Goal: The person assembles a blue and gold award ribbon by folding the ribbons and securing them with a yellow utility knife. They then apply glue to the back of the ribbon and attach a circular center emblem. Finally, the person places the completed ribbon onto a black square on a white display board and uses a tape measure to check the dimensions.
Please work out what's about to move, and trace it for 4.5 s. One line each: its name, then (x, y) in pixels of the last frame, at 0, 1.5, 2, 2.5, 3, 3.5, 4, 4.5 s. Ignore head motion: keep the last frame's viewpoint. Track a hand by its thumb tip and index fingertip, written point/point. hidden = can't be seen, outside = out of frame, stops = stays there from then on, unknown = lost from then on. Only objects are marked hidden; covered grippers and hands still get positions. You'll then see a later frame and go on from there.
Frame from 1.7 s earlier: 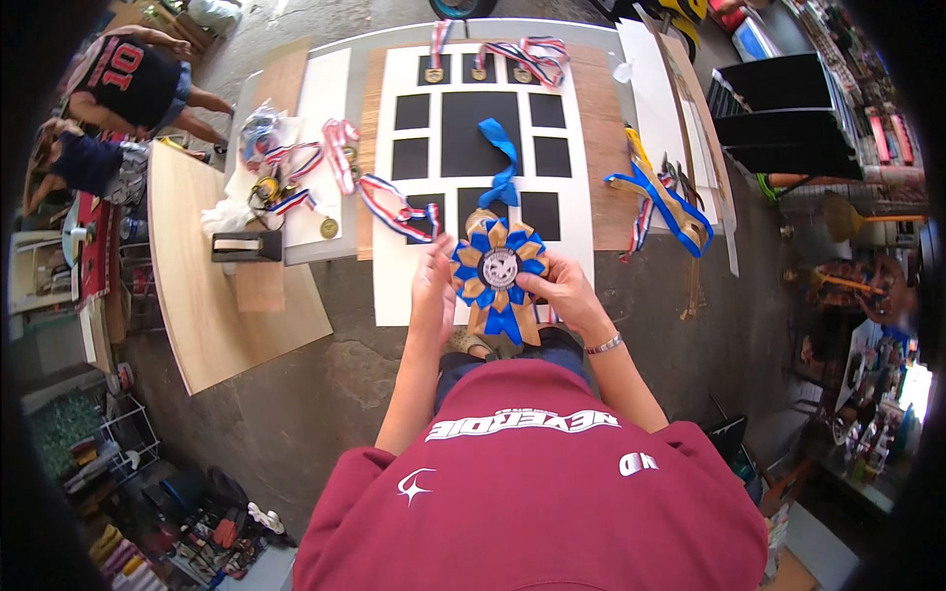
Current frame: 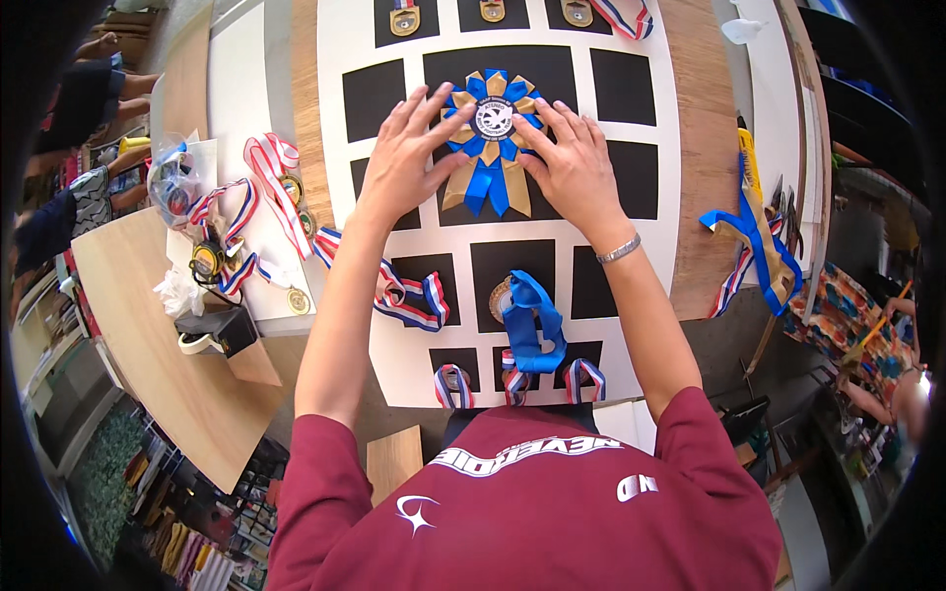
left hand: (464, 148)/(466, 104) (502, 148)/(510, 113) (485, 141)/(491, 104) (499, 178)/(512, 139) (493, 199)/(507, 159) (473, 174)/(479, 137) (482, 135)/(486, 104) (397, 150)/(390, 122)
right hand: (527, 152)/(522, 119) (528, 145)/(520, 121) (530, 140)/(526, 113) (533, 182)/(528, 158) (541, 195)/(530, 173) (549, 164)/(539, 131) (539, 137)/(529, 114) (595, 159)/(594, 136)

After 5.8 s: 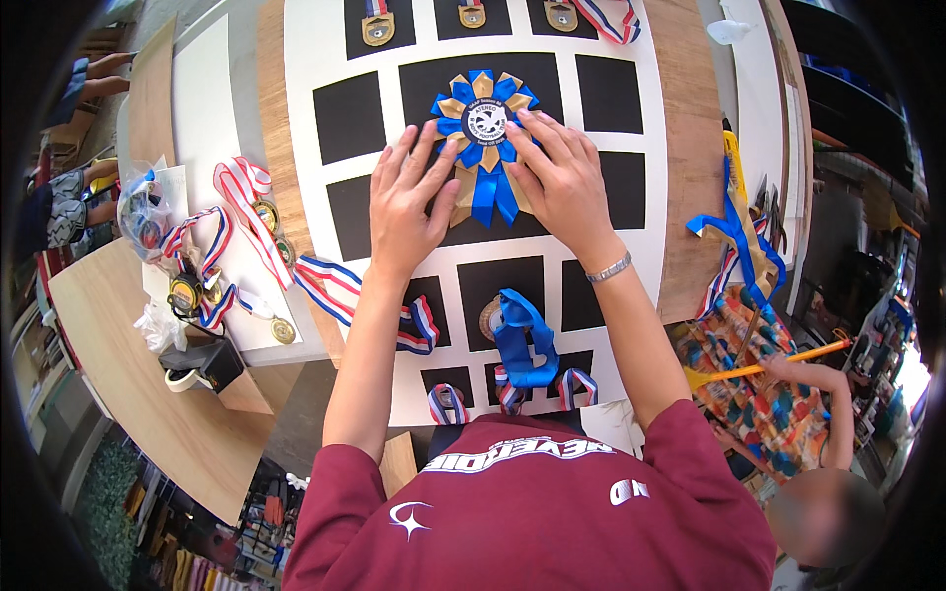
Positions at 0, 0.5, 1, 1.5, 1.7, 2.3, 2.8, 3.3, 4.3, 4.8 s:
blue and gold rosette ribbon: (486, 133) (487, 134) (485, 133) (488, 133) (488, 133) (478, 121) (480, 166) (504, 412) (642, 385) (712, 524)
white glue bottle: (727, 30) (727, 30) (727, 30) (727, 30) (727, 30) (727, 30) (727, 30) (727, 30) (750, 43) (815, 482)
left hand: (455, 181)/(459, 142) (455, 175)/(457, 137) (465, 176)/(471, 142) (352, 214)/(342, 184) (347, 304)/(337, 282) (429, 435)/(423, 422) (429, 455)/(423, 433) (496, 417)/(482, 389) (637, 410)/(604, 377) (674, 523)/(683, 501)
right hand: (509, 166)/(507, 131) (522, 151)/(518, 118) (523, 154)/(513, 128) (606, 220)/(603, 205) (594, 279)/(597, 280) (481, 125)/(510, 71) (514, 149)/(527, 131) (669, 445)/(678, 449) (738, 41)/(737, 35) (811, 453)/(826, 414)

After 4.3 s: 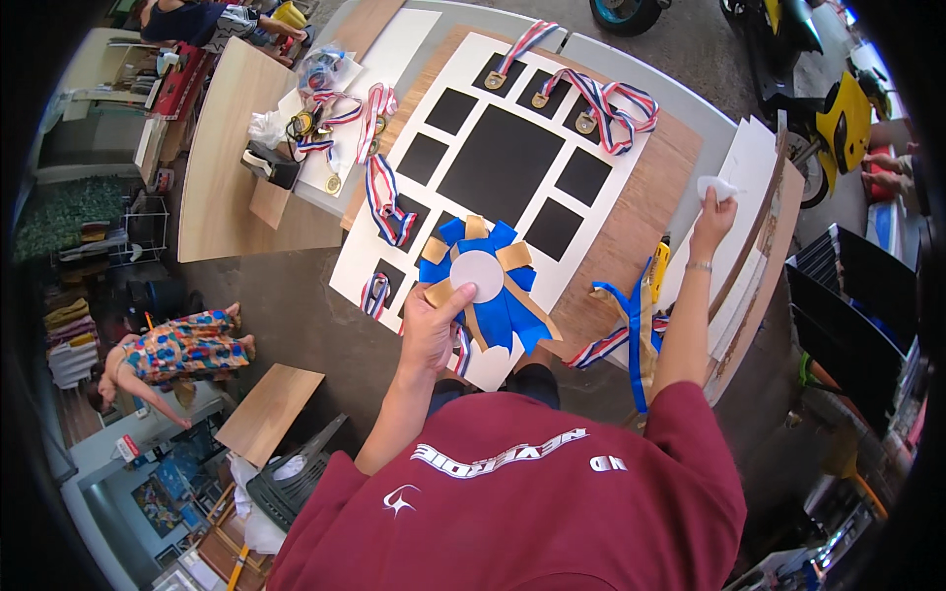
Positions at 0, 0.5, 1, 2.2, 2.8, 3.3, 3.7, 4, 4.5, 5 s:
blue and gold rosette ribbon: (479, 282) (453, 341) (378, 423) (347, 429) (354, 421) (356, 414) (348, 417) (349, 421) (351, 418) (363, 424)
white glue bottle: (715, 188) (554, 397) (463, 466) (409, 486) (410, 483) (431, 492) (426, 494) (425, 501) (422, 510) (389, 497)
left hand: (466, 286)/(463, 266) (435, 344)/(449, 325) (378, 415)/(397, 397) (360, 429)/(380, 407) (361, 422)/(383, 400) (360, 414)/(381, 391) (355, 416)/(375, 396) (354, 420)/(374, 401) (358, 417)/(376, 400) (371, 427)/(393, 407)
right hand: (711, 187)/(718, 187) (573, 396)/(595, 360) (515, 459)/(513, 419) (455, 471)/(487, 434) (461, 471)/(491, 431) (467, 471)/(503, 445) (462, 473)/(500, 443) (474, 485)/(512, 443) (476, 488)/(507, 457) (429, 473)/(460, 448)

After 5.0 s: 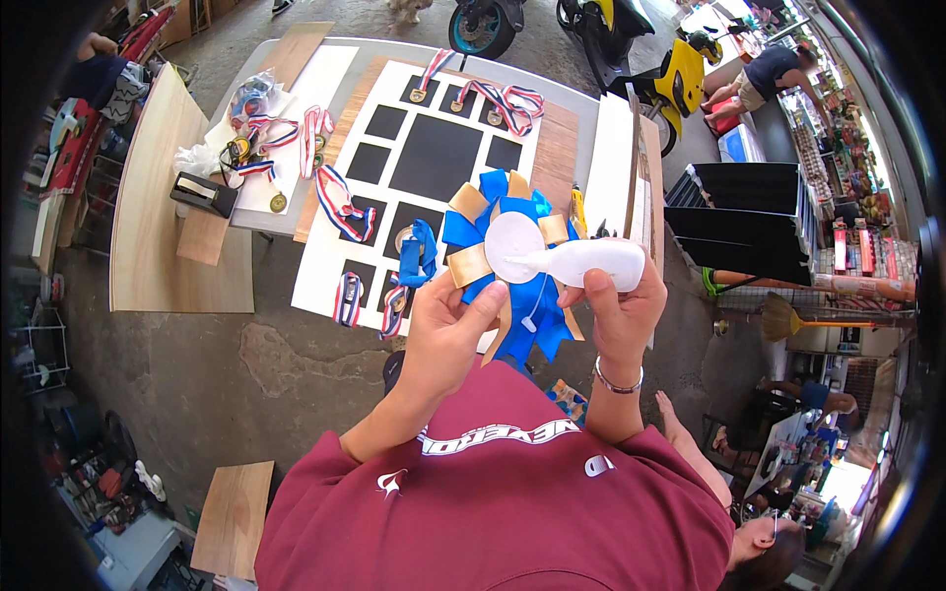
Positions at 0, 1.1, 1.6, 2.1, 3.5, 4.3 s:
blue and gold rosette ribbon: (514, 256) (517, 265) (510, 260) (512, 265) (444, 232) (436, 188)
white glue bottle: (594, 264) (612, 256) (618, 269) (609, 257) (576, 184) (565, 151)
left hand: (499, 288)/(507, 266) (495, 296)/(505, 273) (487, 291)/(496, 268) (494, 297)/(505, 270) (426, 243)/(430, 235) (427, 197)/(421, 192)
right hand: (584, 270)/(589, 245) (605, 259)/(609, 245) (608, 270)/(614, 251) (597, 261)/(603, 246) (569, 183)/(579, 180) (465, 199)/(476, 190)

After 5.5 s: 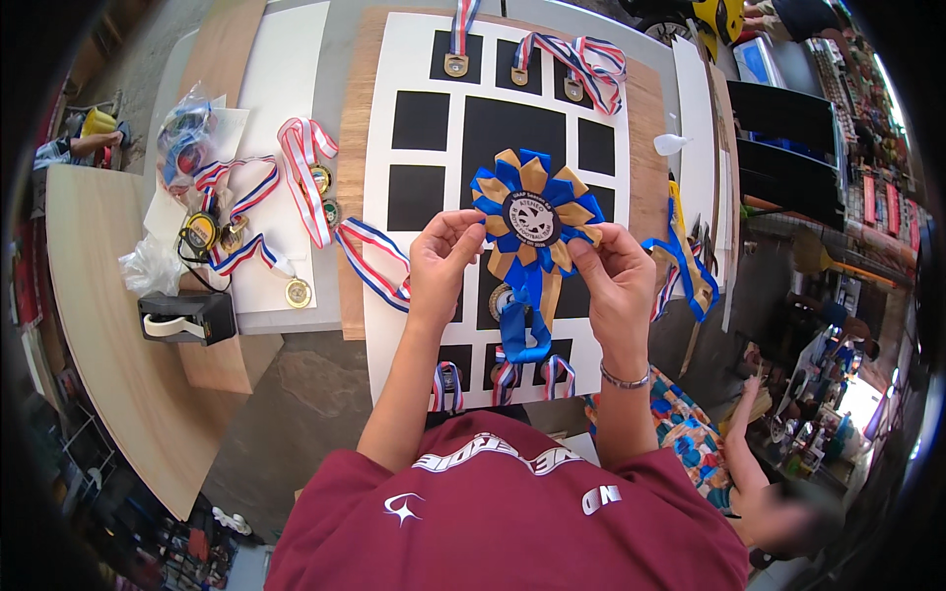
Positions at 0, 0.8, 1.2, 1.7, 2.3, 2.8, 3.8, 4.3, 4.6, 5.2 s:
blue and gold rosette ribbon: (532, 225) (524, 177) (512, 162) stops
left hand: (478, 224)/(479, 216) (490, 169)/(484, 173) (480, 149)/(474, 155) (479, 147)/(472, 152) (476, 149)/(469, 155) stops
right hand: (573, 242)/(573, 233) (556, 176)/(554, 178) (540, 158)/(540, 163) stops

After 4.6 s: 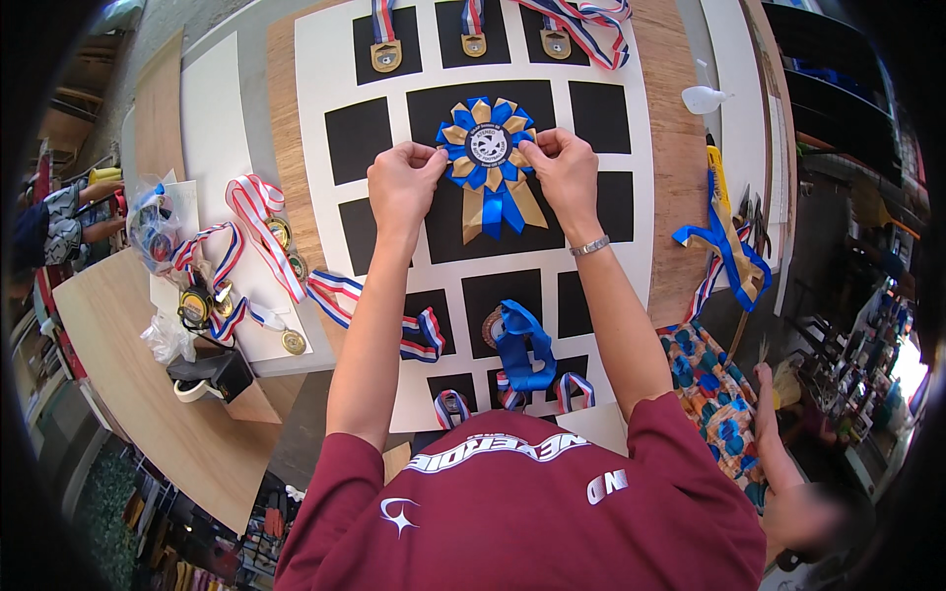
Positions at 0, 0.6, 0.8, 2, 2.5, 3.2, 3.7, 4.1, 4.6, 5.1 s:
left hand: (441, 152)/(434, 159) (440, 152)/(433, 159) (440, 150)/(427, 158) (441, 180)/(428, 149) (440, 177)/(433, 150) (471, 232)/(485, 206) (465, 233)/(447, 213) (467, 224)/(451, 208) (460, 222)/(447, 205) (460, 208)/(457, 183)
right hand: (523, 142)/(532, 146) (521, 141)/(533, 146) (522, 139)/(535, 143) (540, 172)/(545, 160) (539, 171)/(544, 159) (533, 219)/(532, 206) (534, 209)/(539, 199) (533, 213)/(537, 201) (530, 215)/(536, 204) (544, 228)/(551, 223)

